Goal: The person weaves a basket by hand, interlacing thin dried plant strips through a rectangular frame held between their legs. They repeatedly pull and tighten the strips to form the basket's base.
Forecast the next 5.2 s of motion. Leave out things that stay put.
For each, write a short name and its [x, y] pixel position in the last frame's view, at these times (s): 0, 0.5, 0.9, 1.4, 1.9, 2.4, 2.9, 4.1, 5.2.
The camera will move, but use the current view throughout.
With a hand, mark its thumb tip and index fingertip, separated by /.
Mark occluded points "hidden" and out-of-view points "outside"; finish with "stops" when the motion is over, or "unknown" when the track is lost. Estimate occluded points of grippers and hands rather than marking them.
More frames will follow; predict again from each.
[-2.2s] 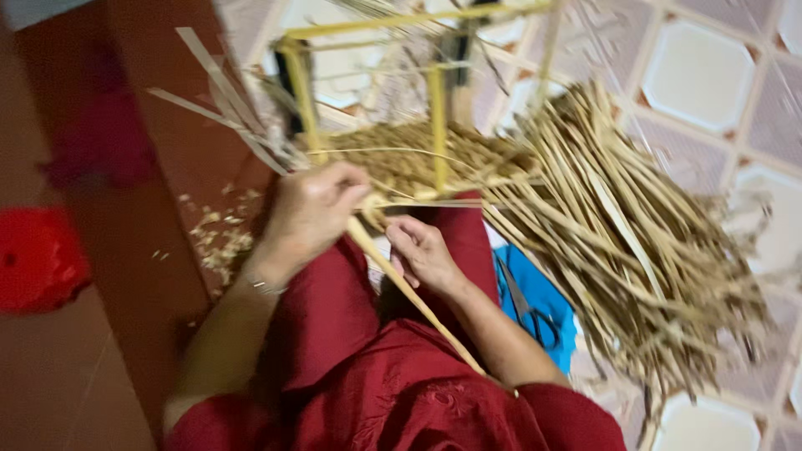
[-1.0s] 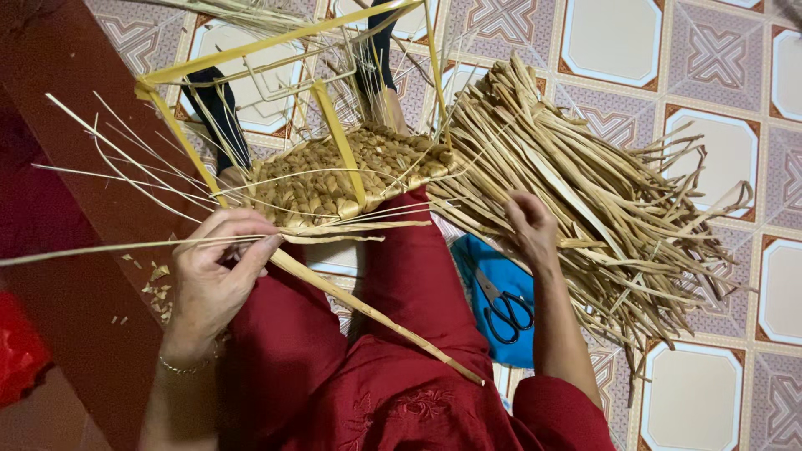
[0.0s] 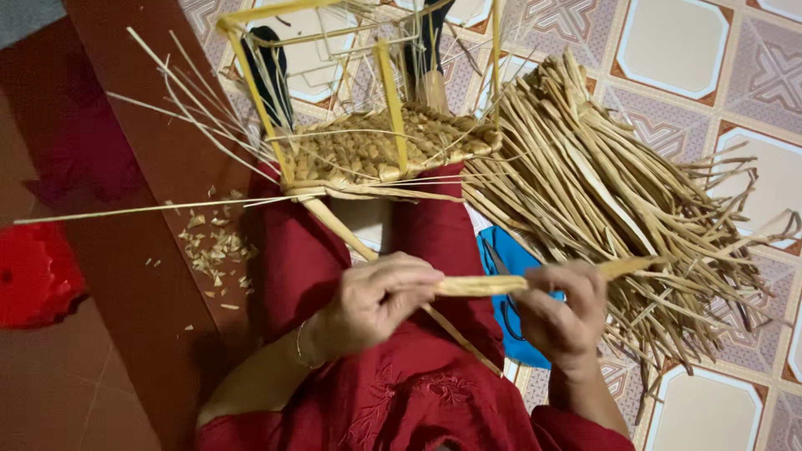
partly woven basket on yellow rectangular frame: [378, 115] [378, 115] [390, 124] stops
tapered dried plant strip: [432, 313] [432, 313] [391, 301] [389, 301] [421, 327] [418, 236] [508, 265] [506, 110] [431, 104]
wide flat dried plant strip: [533, 282] [495, 258] [482, 243] [492, 209] [483, 251] [486, 216] [482, 219] [491, 259] [502, 258]
left hand: [434, 299]/[436, 276] [356, 265]/[336, 242] [331, 225]/[323, 215] [325, 232]/[323, 227] [339, 188]/[336, 189] [337, 191]/[340, 183] [365, 214]/[356, 193] [353, 195]/[342, 188] [352, 201]/[342, 198]
right hand: [506, 287]/[520, 289] [405, 253]/[405, 236] [375, 208]/[380, 203] [342, 208]/[353, 211] [359, 254]/[356, 235] [369, 205]/[371, 195] [376, 196]/[381, 185] [387, 208]/[385, 209] [374, 207]/[362, 188]

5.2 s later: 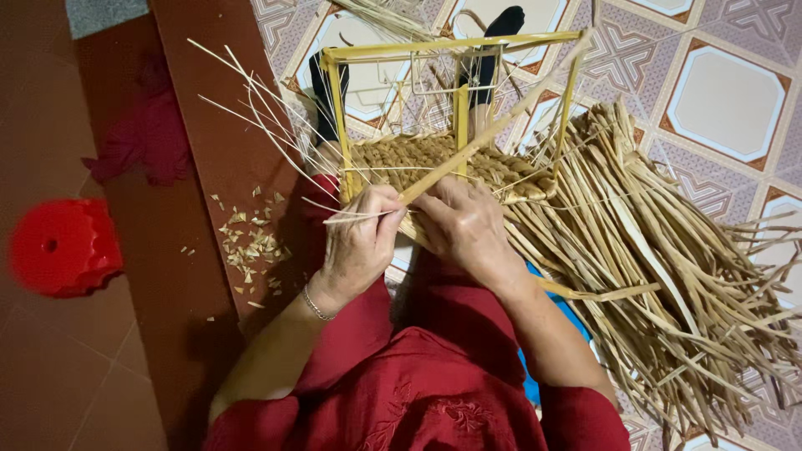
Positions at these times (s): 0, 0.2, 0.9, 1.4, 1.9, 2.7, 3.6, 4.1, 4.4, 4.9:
tapered dried plant strip: [495, 128] [519, 133] [541, 198] [587, 245] [537, 217] [564, 215] [548, 210] [549, 212] [566, 209] [583, 195]
wide flat dried plant strip: [545, 286] [540, 286] [539, 283] [528, 293] [544, 307] [563, 317] [549, 307] [542, 312] [484, 280] [575, 291]
left hand: [402, 210]/[393, 206] [401, 214]/[393, 208] [418, 219]/[414, 215] [411, 202]/[404, 206] [410, 203]/[414, 189] [415, 199]/[404, 175] [444, 206]/[433, 210] [443, 207]/[435, 208] [444, 205]/[435, 210] [434, 203]/[441, 197]
right hand: [421, 218]/[414, 198] [436, 200]/[436, 190] [449, 211]/[469, 193] [444, 230]/[458, 241] [455, 264]/[467, 256] [446, 198]/[452, 198] [454, 251]/[438, 248] [436, 252]/[433, 242] [460, 214]/[476, 213] [471, 198]/[491, 192]

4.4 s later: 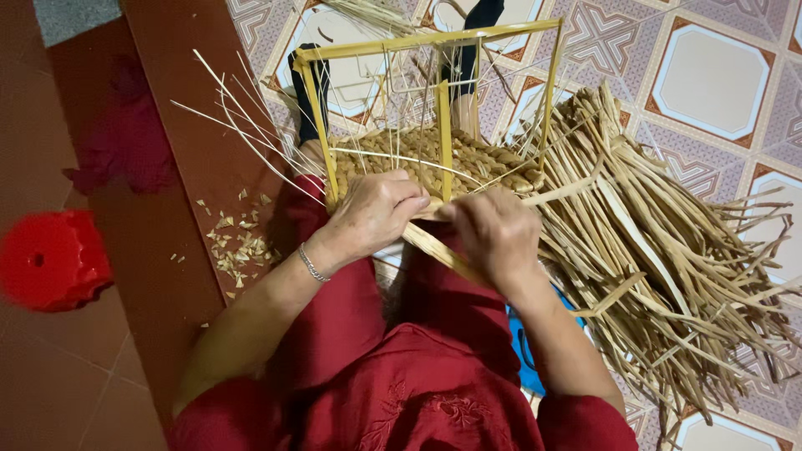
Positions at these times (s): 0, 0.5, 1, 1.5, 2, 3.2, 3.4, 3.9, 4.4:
tapered dried plant strip: [549, 195] [564, 180] [541, 192] [564, 189] hidden hidden hidden hidden hidden
wide flat dried plant strip: [470, 272] [561, 278] [559, 253] [610, 111] [571, 183] [537, 228] [543, 231] [555, 218] [571, 206]
left hand: [426, 198]/[418, 203] [416, 197]/[423, 190] [414, 196]/[418, 194] [426, 239]/[427, 209] [424, 222]/[417, 193] [417, 183]/[412, 183] [416, 178]/[410, 164] [418, 178]/[411, 155] [431, 206]/[422, 191]
right hand: [443, 207]/[458, 204] [453, 189]/[472, 182] [468, 232]/[474, 219] [437, 200]/[420, 179] [453, 200]/[466, 179] [448, 222]/[435, 198] [456, 224]/[440, 194] [442, 206]/[442, 190] [444, 195]/[458, 188]

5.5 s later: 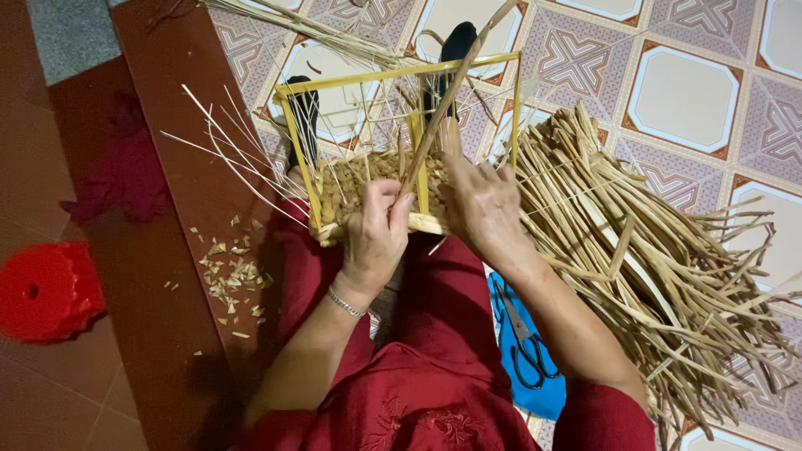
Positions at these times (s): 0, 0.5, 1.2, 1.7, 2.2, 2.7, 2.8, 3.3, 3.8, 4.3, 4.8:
partly woven basket on yellow rectangular frame: [407, 157] [411, 158] [412, 153] [397, 143] [375, 154] [382, 151] [381, 149] [390, 157] [396, 160] [402, 148] [397, 145]
wide flat dried plant strip: [558, 266] [578, 268] [553, 269] [546, 264] [524, 275] [525, 268] [521, 266] [525, 283] [460, 325] [449, 324] [447, 309]
left hand: [406, 196]/[396, 185] [412, 212]/[413, 205] [409, 228]/[417, 199] [396, 210]/[406, 196] [365, 228]/[373, 212] [373, 226]/[381, 201] [379, 226]/[383, 199] [402, 234]/[423, 200] [407, 243]/[430, 223] [407, 245]/[425, 222] [396, 253]/[414, 234]
right hand: [448, 190]/[447, 156] [422, 186]/[408, 174] [453, 213]/[455, 190] [461, 184]/[450, 186] [412, 211]/[408, 209] [460, 293]/[457, 276] [461, 289]/[463, 275] [452, 295]/[445, 276] [426, 323]/[423, 289] [483, 259]/[473, 261] [511, 217]/[519, 218]

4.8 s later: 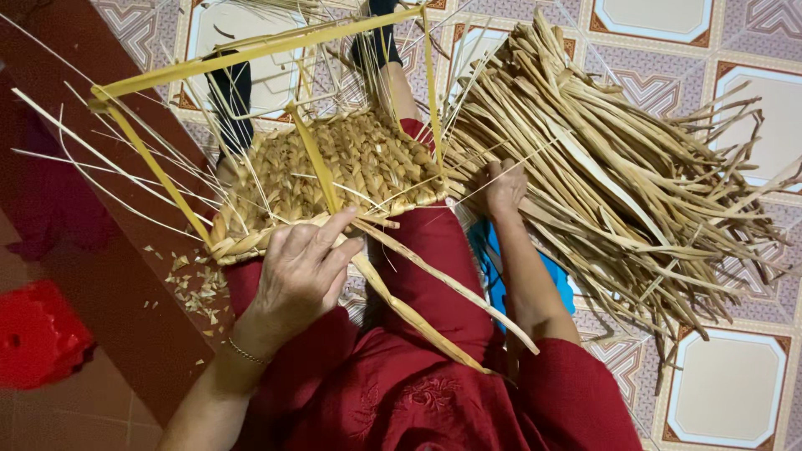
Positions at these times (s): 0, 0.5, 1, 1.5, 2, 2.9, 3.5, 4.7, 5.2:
partly woven basket on yellow rectangular frame: [311, 140] [303, 143] [305, 148] [304, 151] [310, 152] [311, 154] [310, 154] [308, 149] [300, 154]
wide flat dried plant strip: [407, 313] [414, 321] [403, 325] [413, 321] [437, 311] [433, 311] [429, 310] [431, 248] [447, 254]
brownish dried plant strip: [501, 182] [623, 191] [491, 253] [493, 248] [418, 255] [417, 269] hidden [419, 264] [422, 266]
thin pale binding strand: hidden hidden hidden hidden hidden hidden [365, 204] [520, 166] [735, 442]
left hand: [342, 261]/[355, 240] [334, 260]/[340, 239] [338, 265]/[338, 247] [343, 250]/[345, 241] [356, 253]/[369, 211] [347, 257]/[363, 236] [346, 249]/[353, 227] [362, 219]/[351, 210] [355, 221]/[344, 211]
right hand: [480, 171]/[488, 171] [634, 200]/[620, 206] [404, 237]/[408, 234] [400, 245]/[391, 239] [406, 229]/[412, 220] [372, 223]/[385, 213] [393, 207]/[388, 203] [505, 195]/[505, 192] outside

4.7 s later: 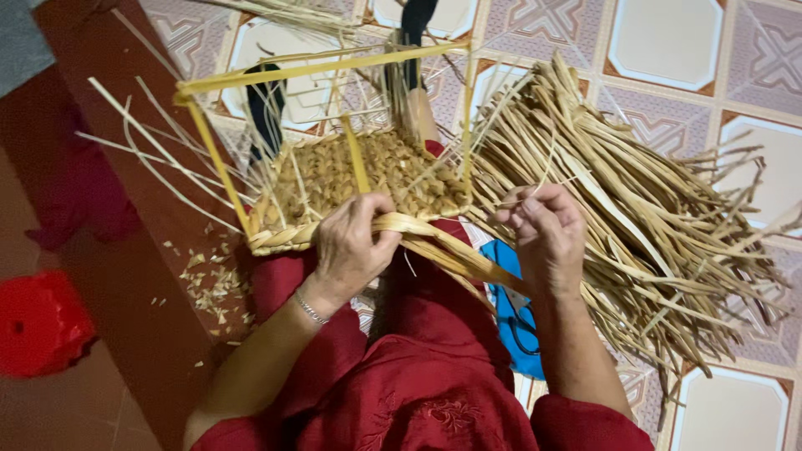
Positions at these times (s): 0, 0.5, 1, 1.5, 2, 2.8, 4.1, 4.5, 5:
wide flat dried plant strip: [457, 248] [472, 255] [466, 259] [464, 245] [450, 208] [434, 261] [438, 306] [439, 309] [463, 319]
brownish dried plant strip: [445, 263] [448, 265] [445, 269] [435, 262] [439, 284] [454, 301] [496, 306] [505, 295] [528, 301]
thin pale binding strand: [546, 175] [757, 428] [607, 341] [519, 290] [462, 256] [362, 170] [378, 162] [388, 167] [408, 158]
left hand: [392, 217]/[384, 207] [386, 218]/[378, 208] [383, 219]/[378, 206] [387, 220]/[388, 209] [397, 233]/[388, 218] [384, 212]/[372, 212] [390, 207]/[377, 203] [399, 230]/[407, 217] [418, 234]/[414, 227]
right hand: [530, 202]/[531, 199] outside outside [449, 243]/[451, 227] [464, 216]/[466, 209] [420, 244]/[436, 245] [413, 240]/[403, 237] [424, 240]/[427, 231] [427, 219]/[432, 210]

